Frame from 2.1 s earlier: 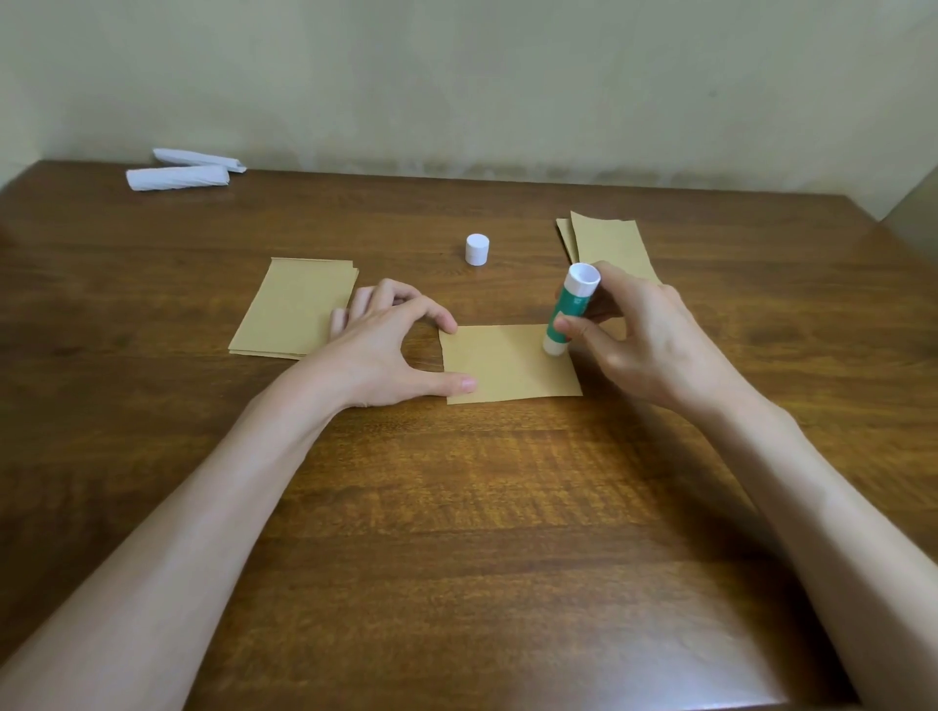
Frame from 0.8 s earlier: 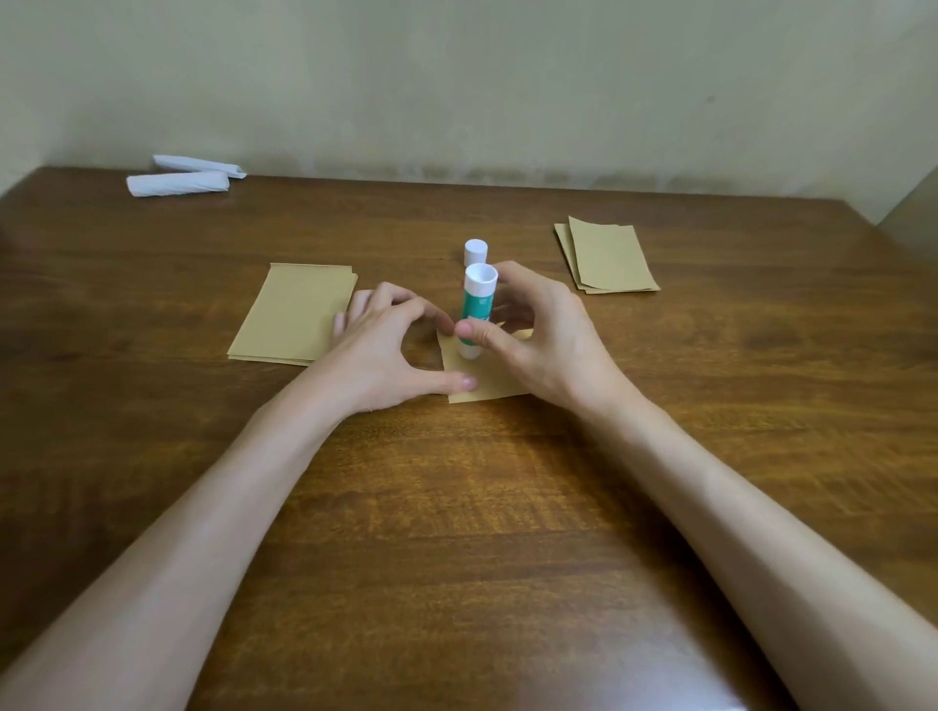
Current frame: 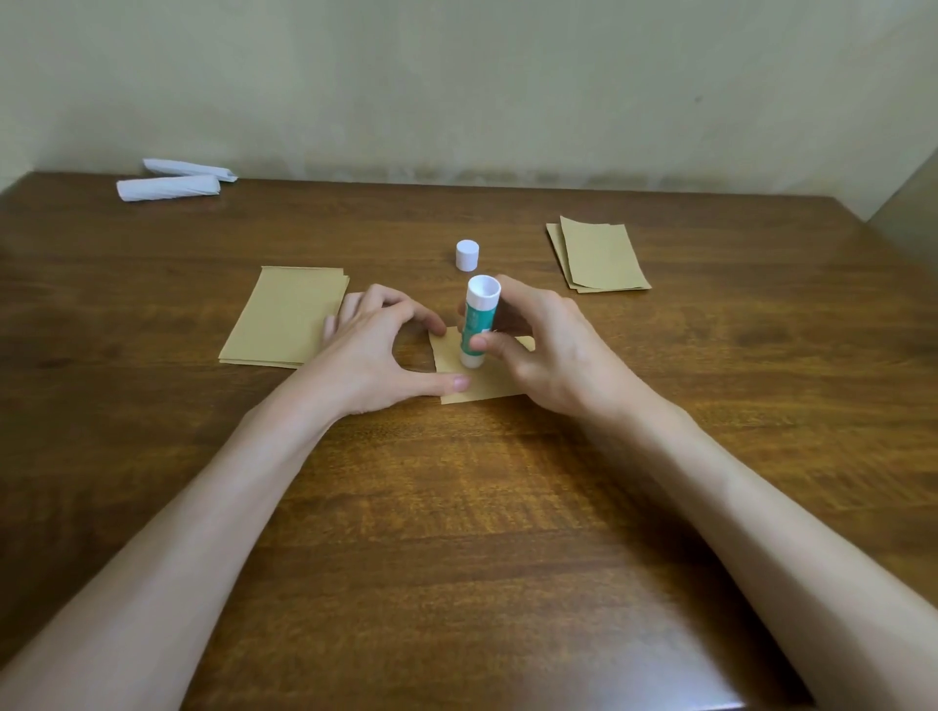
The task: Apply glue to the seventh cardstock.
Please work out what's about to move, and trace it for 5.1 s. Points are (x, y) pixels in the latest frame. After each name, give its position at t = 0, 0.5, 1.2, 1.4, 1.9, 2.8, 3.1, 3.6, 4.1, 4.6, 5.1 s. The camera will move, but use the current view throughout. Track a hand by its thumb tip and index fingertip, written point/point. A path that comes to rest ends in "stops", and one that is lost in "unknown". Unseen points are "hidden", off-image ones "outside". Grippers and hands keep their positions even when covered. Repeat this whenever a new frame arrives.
green and white glue stick: (478, 320) (502, 320) (549, 316) (558, 315) (597, 282) (466, 320) (462, 320) (493, 323) (537, 321) (565, 317) (587, 305)
right hand: (473, 337)/(469, 316) (498, 335)/(497, 317) (542, 332)/(545, 310) (553, 331)/(555, 308) (583, 290)/(586, 269) (451, 341)/(458, 318) (449, 342)/(454, 321) (483, 341)/(495, 324) (524, 336)/(538, 319) (551, 331)/(563, 314) (573, 314)/(582, 297)

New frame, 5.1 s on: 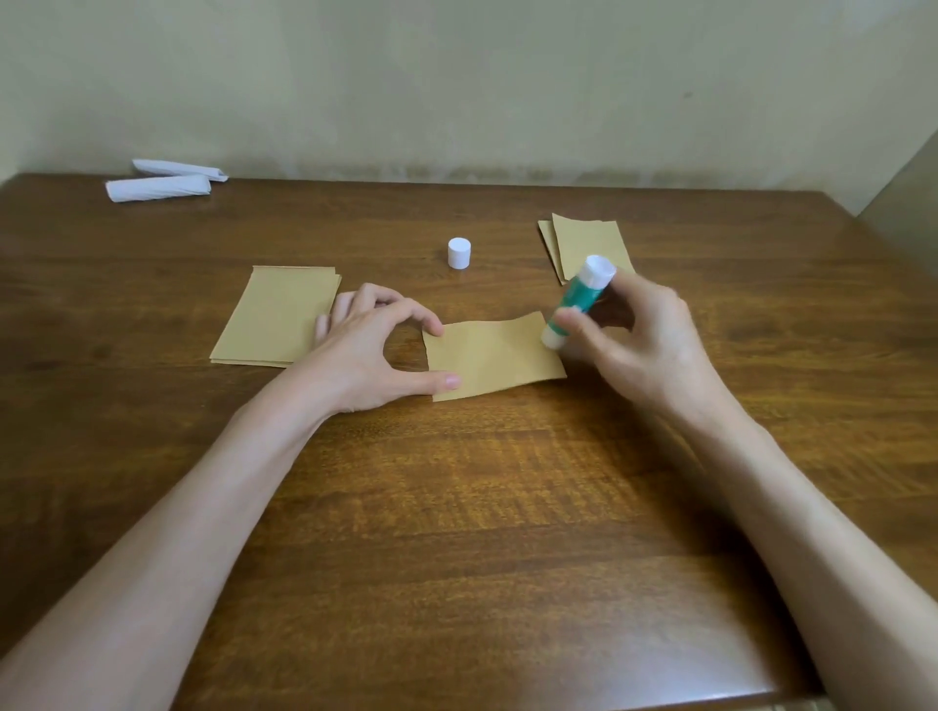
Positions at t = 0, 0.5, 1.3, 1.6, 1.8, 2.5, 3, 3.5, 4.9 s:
green and white glue stick: (577, 301) (476, 307) (504, 310) (538, 306) (550, 305) (466, 303) (485, 303) (536, 296) (446, 321)
right hand: (563, 310)/(573, 293) (458, 325)/(464, 288) (495, 328)/(505, 306) (529, 324)/(537, 301) (537, 324)/(546, 300) (449, 322)/(462, 297) (472, 320)/(483, 299) (525, 311)/(534, 288) (424, 347)/(449, 310)

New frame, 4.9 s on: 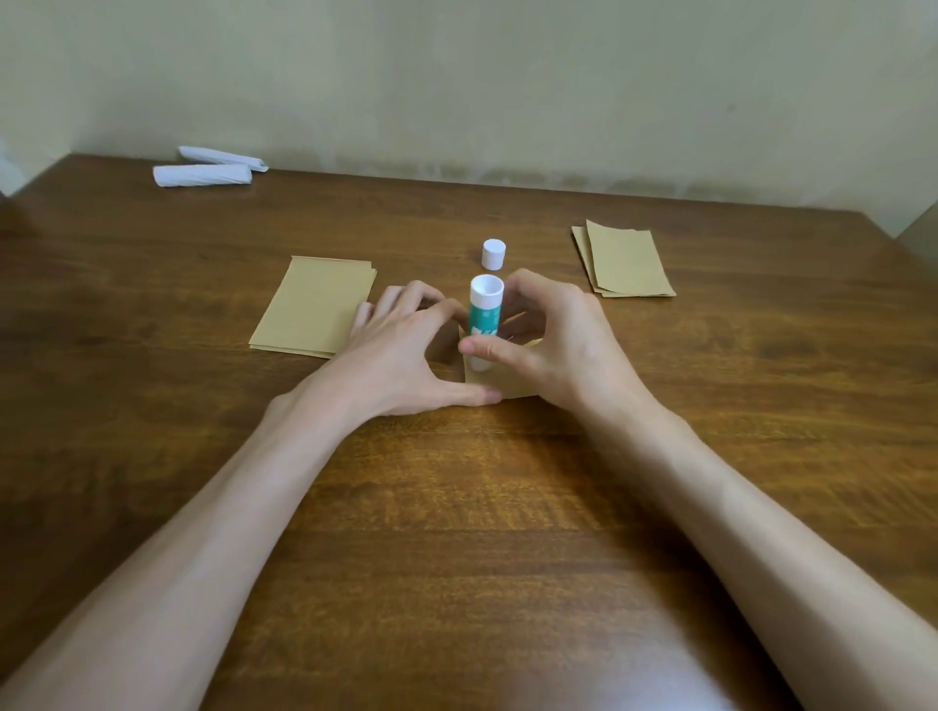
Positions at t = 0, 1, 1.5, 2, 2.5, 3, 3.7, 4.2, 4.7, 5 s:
green and white glue stick: (484, 321) (484, 337) (485, 346) (489, 355) (567, 285) (551, 293) (490, 333) (487, 345) (489, 358) (513, 316)
left hand: (503, 391)/(470, 315) (492, 417)/(467, 315) (485, 429)/(473, 315) (483, 428)/(477, 317) (484, 432)/(483, 328) (480, 335)/(476, 330) (478, 340)/(468, 314) (471, 342)/(453, 276) (473, 346)/(450, 278) (479, 345)/(452, 276)
right hand: (461, 346)/(486, 311) (469, 359)/(473, 323) (474, 370)/(475, 335) (479, 381)/(479, 347) (555, 305)/(542, 286) (539, 295)/(544, 280) (477, 358)/(483, 329) (477, 369)/(474, 338) (484, 383)/(479, 352) (503, 338)/(501, 310)

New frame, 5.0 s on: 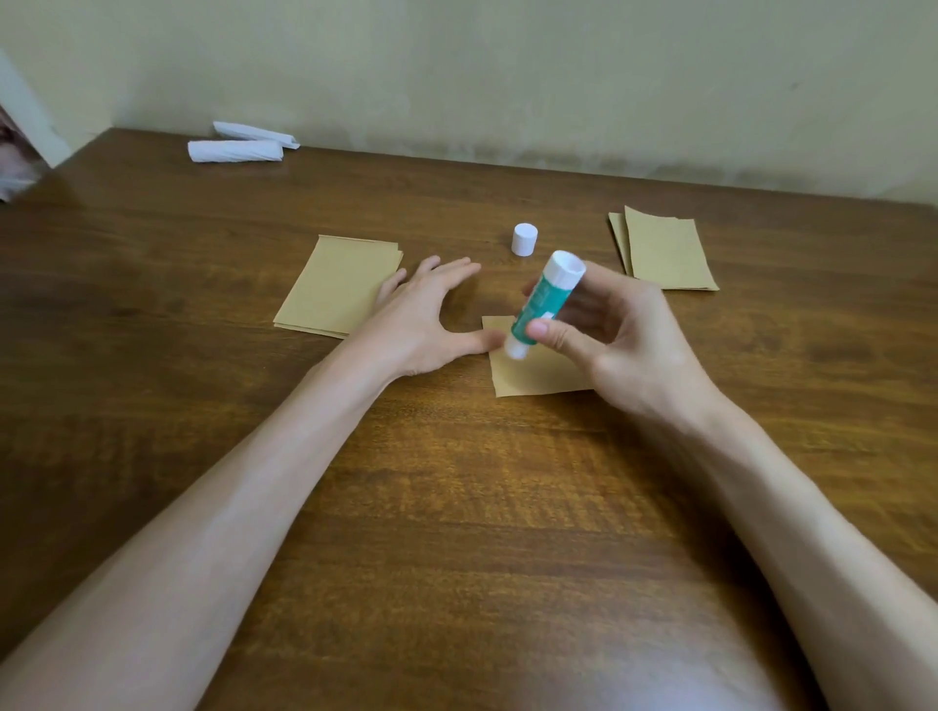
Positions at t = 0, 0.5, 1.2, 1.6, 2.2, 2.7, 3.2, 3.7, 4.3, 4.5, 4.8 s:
green and white glue stick: (544, 303) (517, 315) (513, 346) (555, 299) (528, 327) (528, 349) (555, 306) (538, 318) (543, 350) (549, 349) (572, 298)
right hand: (532, 326)/(531, 297) (493, 342)/(517, 308) (504, 375)/(510, 341) (540, 325)/(540, 296) (509, 357)/(519, 321) (518, 382)/(518, 349) (539, 332)/(539, 304) (516, 346)/(528, 319) (538, 380)/(518, 339) (544, 380)/(525, 345) (554, 321)/(552, 299)

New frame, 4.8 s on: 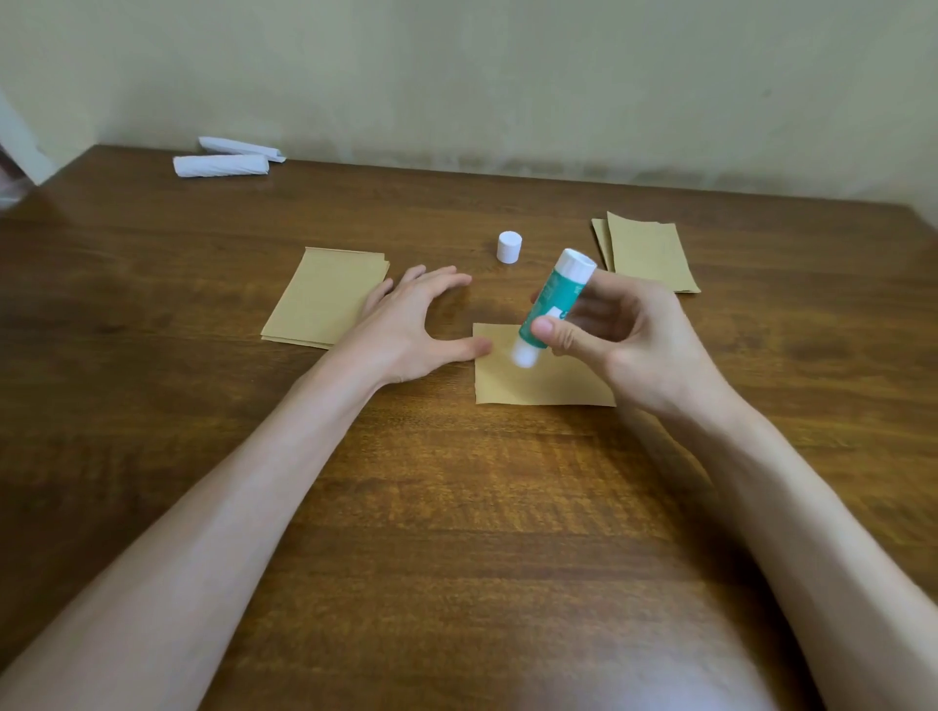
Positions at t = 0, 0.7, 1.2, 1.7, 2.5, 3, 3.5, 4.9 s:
green and white glue stick: (554, 305) (525, 325) (527, 324) (529, 333) (554, 362) (615, 269) (613, 277) (554, 346)
left hand: (492, 341)/(472, 274) (485, 334)/(499, 300) (504, 384)/(511, 311) (507, 390)/(511, 310) (505, 392)/(512, 311) (501, 375)/(512, 329) (508, 316)/(515, 293) (512, 326)/(516, 282)
right hand: (537, 328)/(535, 306) (508, 351)/(517, 324) (511, 352)/(519, 324) (521, 359)/(505, 329) (556, 388)/(539, 366) (599, 284)/(602, 267) (598, 290)/(601, 269) (542, 379)/(543, 346)

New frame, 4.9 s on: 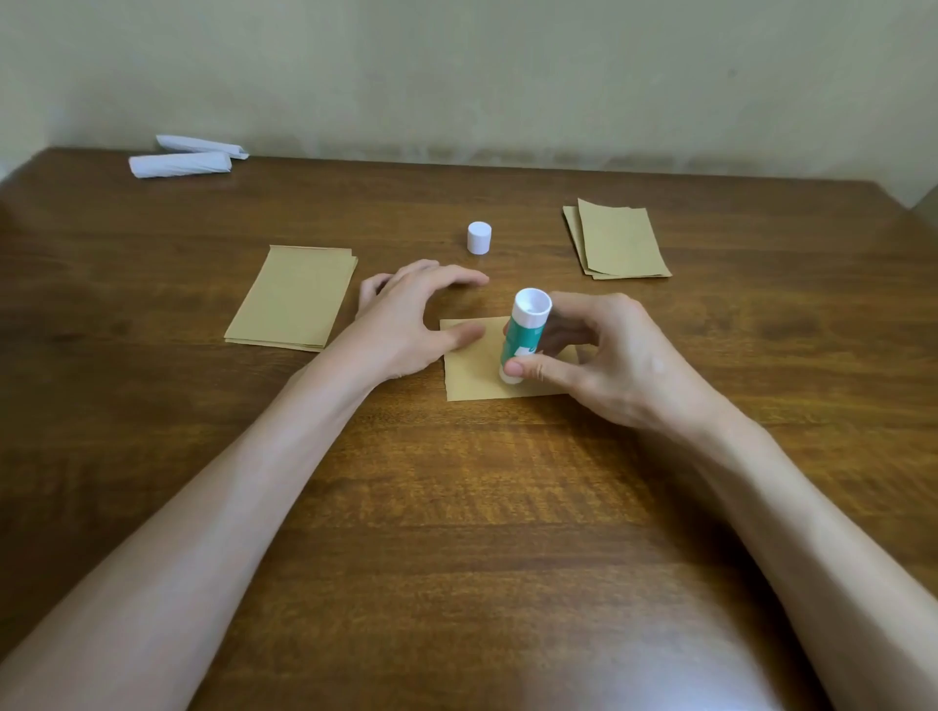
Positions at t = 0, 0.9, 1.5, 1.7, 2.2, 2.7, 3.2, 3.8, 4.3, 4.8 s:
green and white glue stick: (523, 336) (533, 311) (540, 331) (543, 339) (569, 351) (597, 280) (506, 320) (518, 329) (560, 301) (511, 313)
single tan cardstock sheet: (511, 358) (510, 359) (510, 356) (511, 357) (511, 357) (491, 345) stops
left hand: (483, 317)/(486, 273) (483, 318)/(486, 274) (483, 319)/(487, 278) (483, 322)/(488, 280) (481, 320)/(486, 279) (464, 309)/(466, 300) (459, 319)/(478, 313) stops
right hand: (511, 370)/(512, 337) (517, 335)/(521, 315) (538, 358)/(518, 340) (542, 365)/(523, 351) (568, 375)/(548, 358) (573, 307)/(572, 285) (487, 351)/(500, 317) (505, 359)/(499, 333) (542, 318)/(538, 296) (494, 343)/(509, 300)

